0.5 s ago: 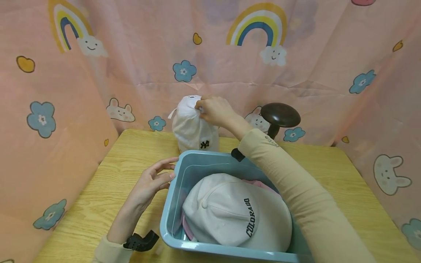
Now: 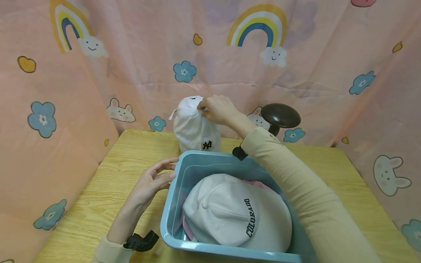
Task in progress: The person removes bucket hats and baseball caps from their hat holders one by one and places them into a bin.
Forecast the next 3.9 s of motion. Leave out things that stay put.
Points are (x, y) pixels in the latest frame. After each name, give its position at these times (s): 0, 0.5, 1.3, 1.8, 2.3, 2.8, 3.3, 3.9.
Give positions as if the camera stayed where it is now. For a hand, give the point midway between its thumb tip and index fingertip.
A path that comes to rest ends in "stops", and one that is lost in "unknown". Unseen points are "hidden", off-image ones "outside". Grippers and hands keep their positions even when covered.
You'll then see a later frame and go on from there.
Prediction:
white baseball cap with NY logo: (197, 126) (197, 124) (197, 121) (195, 120) (195, 118) (200, 115) (206, 111) hidden
right hand: (206, 112) (207, 101) (206, 92) (203, 91) (205, 88) (212, 82) (220, 77) unknown

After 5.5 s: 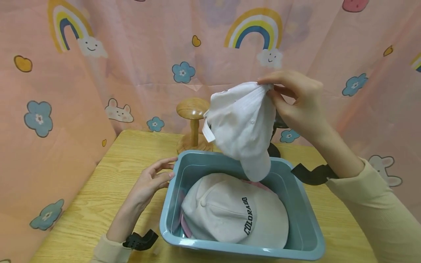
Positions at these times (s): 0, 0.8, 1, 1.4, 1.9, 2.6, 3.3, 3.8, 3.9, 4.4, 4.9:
white baseball cap with NY logo: (242, 126) (257, 144) (260, 152) (260, 168) (256, 184) (241, 200) (224, 209) (221, 207) (222, 207) (221, 208) hidden
right hand: (269, 87) (293, 105) (296, 112) (299, 131) (292, 151) (256, 168) (229, 191) (229, 209) (228, 211) (221, 213) unknown

